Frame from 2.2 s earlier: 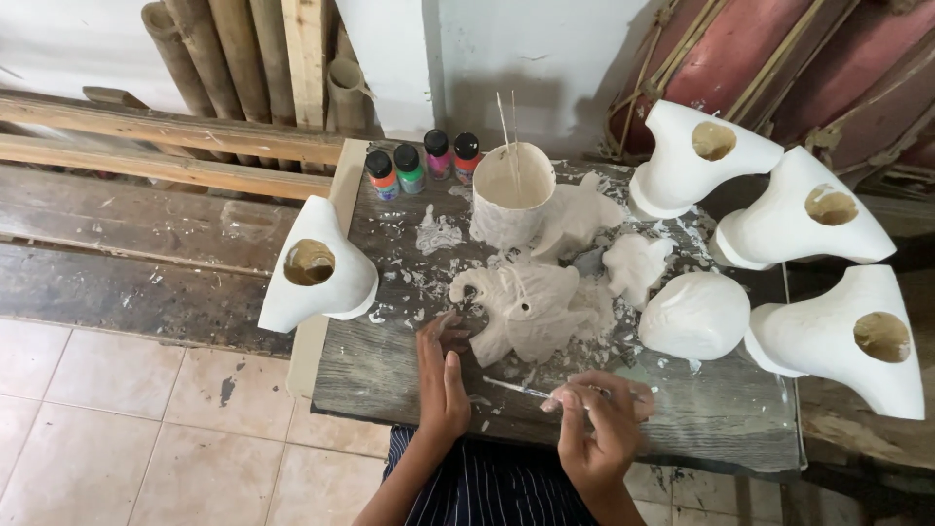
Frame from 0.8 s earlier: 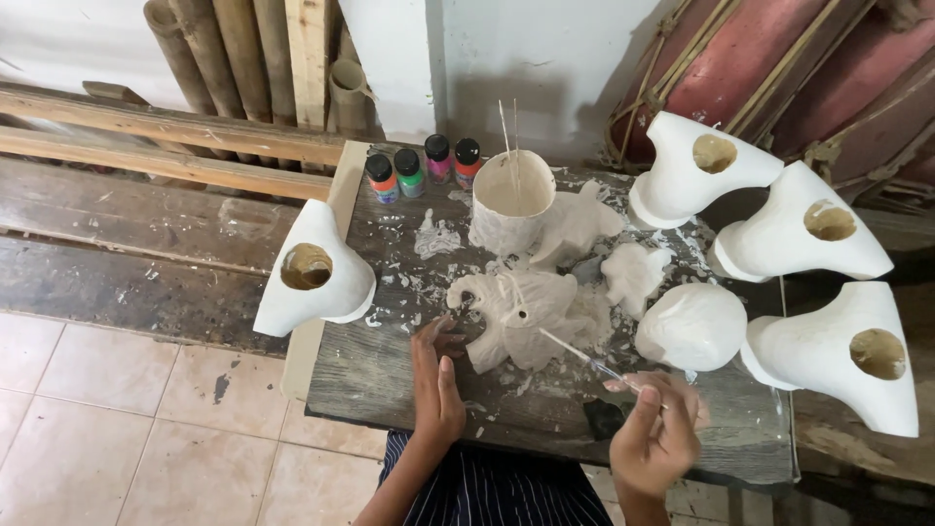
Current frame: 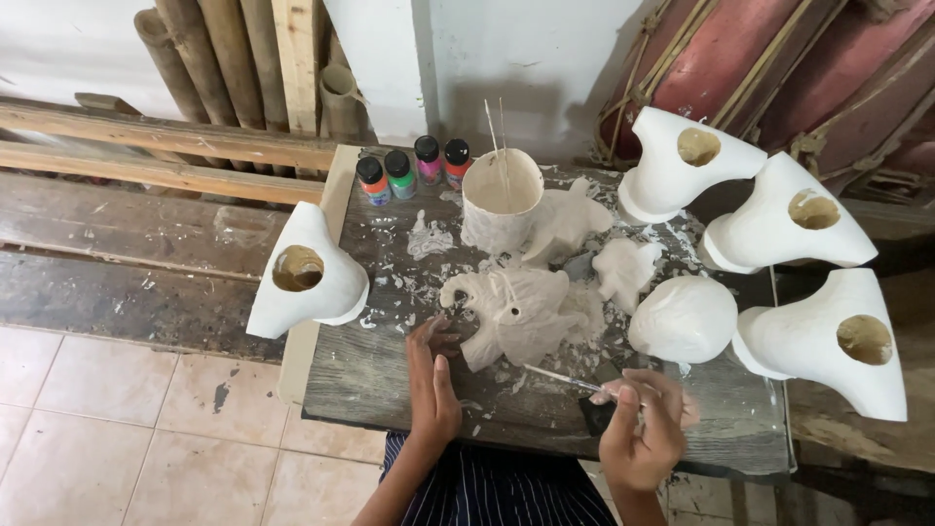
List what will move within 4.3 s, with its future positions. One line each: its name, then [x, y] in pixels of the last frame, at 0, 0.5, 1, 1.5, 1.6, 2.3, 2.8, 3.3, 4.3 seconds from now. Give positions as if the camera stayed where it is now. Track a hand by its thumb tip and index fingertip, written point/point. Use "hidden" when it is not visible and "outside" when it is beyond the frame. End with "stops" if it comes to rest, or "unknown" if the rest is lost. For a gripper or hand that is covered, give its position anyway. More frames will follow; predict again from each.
thin paintbrush: [583, 384] [581, 381] [592, 380] [599, 378] [599, 366] [609, 367] [630, 325] [509, 184] [658, 299]
right hand: [630, 388]/[609, 385] [625, 385]/[608, 380] [635, 384]/[615, 380] [639, 383]/[618, 381] [648, 385]/[631, 376] [653, 380]/[631, 376] [694, 352]/[672, 340] [510, 177]/[510, 182] [727, 311]/[698, 307]

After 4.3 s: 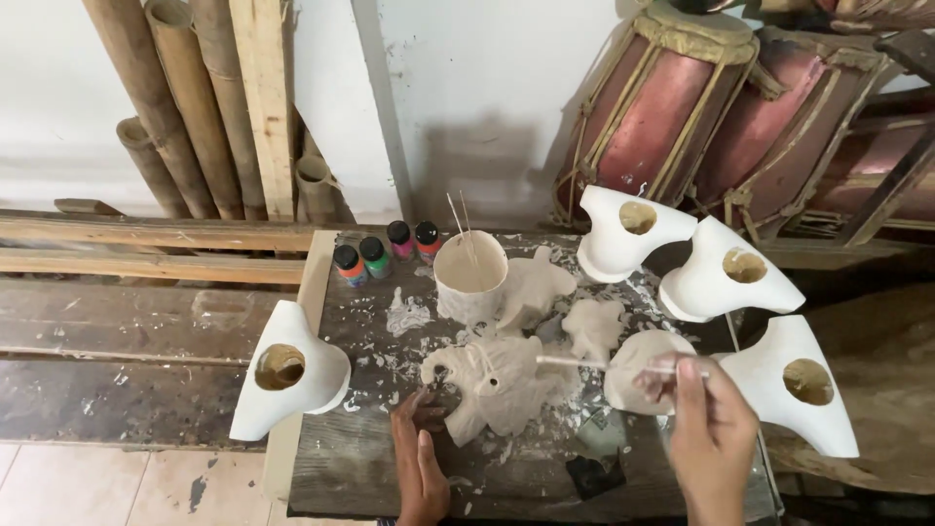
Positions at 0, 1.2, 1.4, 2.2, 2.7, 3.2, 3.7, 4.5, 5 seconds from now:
thin paintbrush: [619, 365] [582, 419] [586, 417] [596, 415] [600, 420] [587, 430] [579, 435] [571, 435] [566, 434]
right hand: [680, 373]/[656, 370] [630, 431]/[611, 422] [635, 434]/[615, 421] [650, 429]/[628, 418] [652, 430]/[628, 422] [633, 433]/[612, 430] [626, 433]/[605, 433] [616, 433]/[599, 426] [610, 432]/[590, 431]

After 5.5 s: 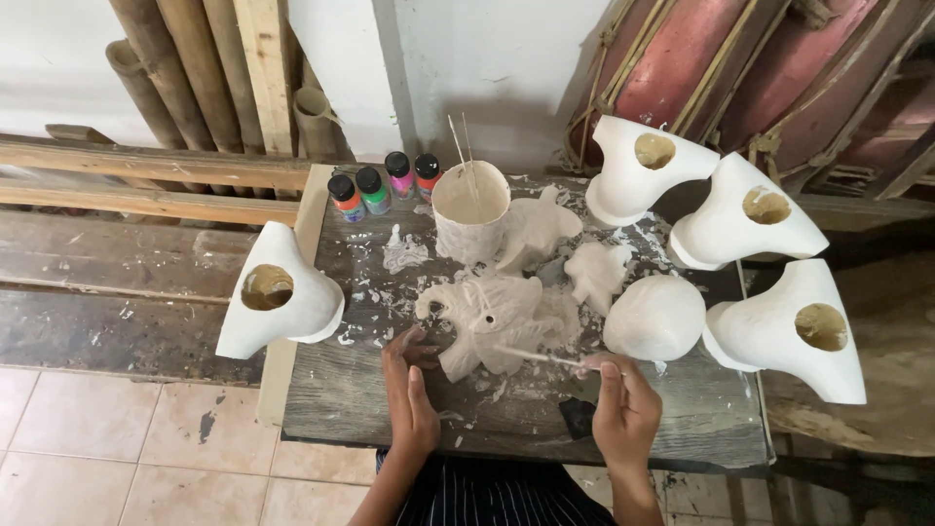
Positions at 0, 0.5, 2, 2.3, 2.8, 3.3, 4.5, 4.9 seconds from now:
thin paintbrush: [557, 361] [568, 349] [580, 362] [586, 357] [591, 346] [597, 354] [609, 353] [612, 343]
right hand: [608, 368]/[587, 362] [624, 365]/[602, 357] [632, 358]/[607, 362] [640, 356]/[614, 359] [645, 357]/[623, 351] [649, 360]/[626, 359] [664, 358]/[636, 360] [667, 357]/[642, 354]

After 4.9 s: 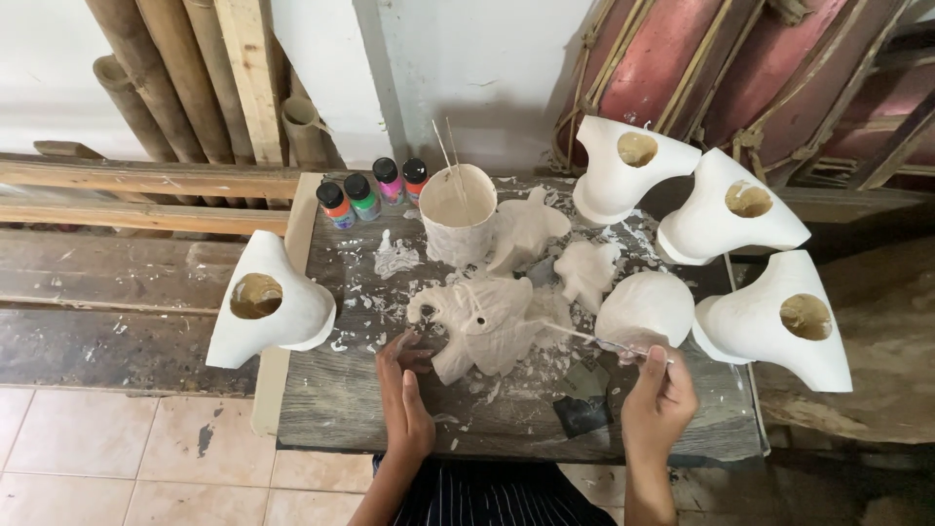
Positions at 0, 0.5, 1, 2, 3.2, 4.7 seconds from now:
thin paintbrush: [603, 340] [607, 348] [614, 341] [575, 337] [567, 332] [580, 335]
right hand: [657, 353]/[633, 350] [659, 352]/[634, 355] [666, 354]/[647, 344] [611, 340]/[594, 336] [614, 342]/[595, 336] [628, 339]/[606, 337]

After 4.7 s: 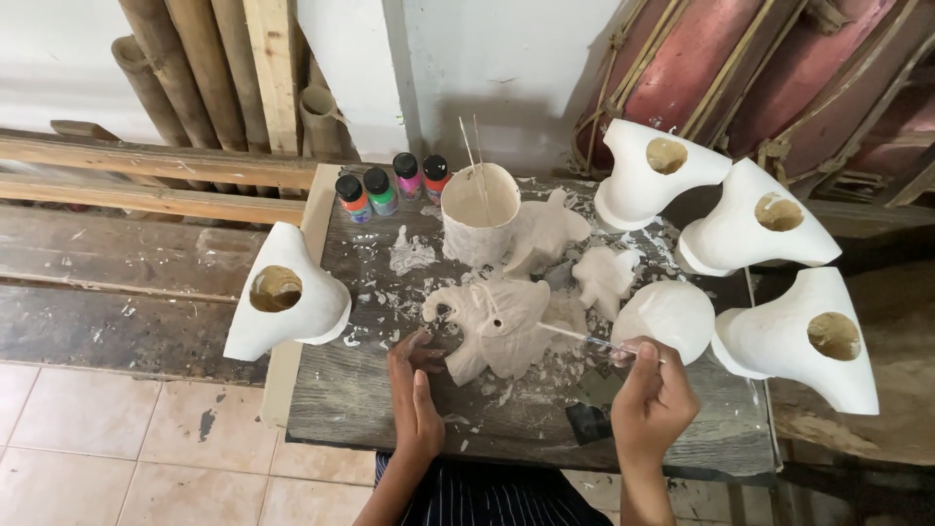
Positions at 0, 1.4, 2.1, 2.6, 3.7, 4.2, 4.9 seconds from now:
thin paintbrush: [599, 342] [585, 346] [551, 368] [576, 344] [544, 369] [518, 377] [547, 372]
right hand: [649, 349]/[625, 345] [630, 361]/[612, 353] [588, 383]/[568, 381] [611, 362]/[602, 354] [581, 386]/[569, 384] [549, 399]/[536, 392] [563, 405]/[557, 396]

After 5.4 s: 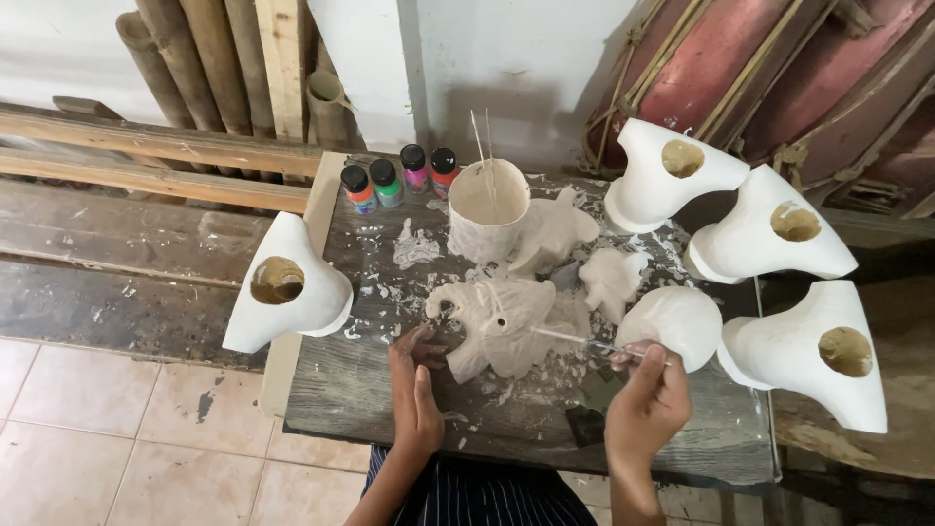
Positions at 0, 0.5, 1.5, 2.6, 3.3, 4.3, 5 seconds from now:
thin paintbrush: [596, 343] [508, 411] [544, 393] [593, 359] [614, 361] [574, 381] [605, 362]
right hand: [655, 352]/[629, 348] [517, 455]/[516, 437] [588, 407]/[572, 400] [633, 393]/[621, 382] [663, 387]/[645, 371] [598, 425]/[583, 417] [648, 391]/[634, 381]

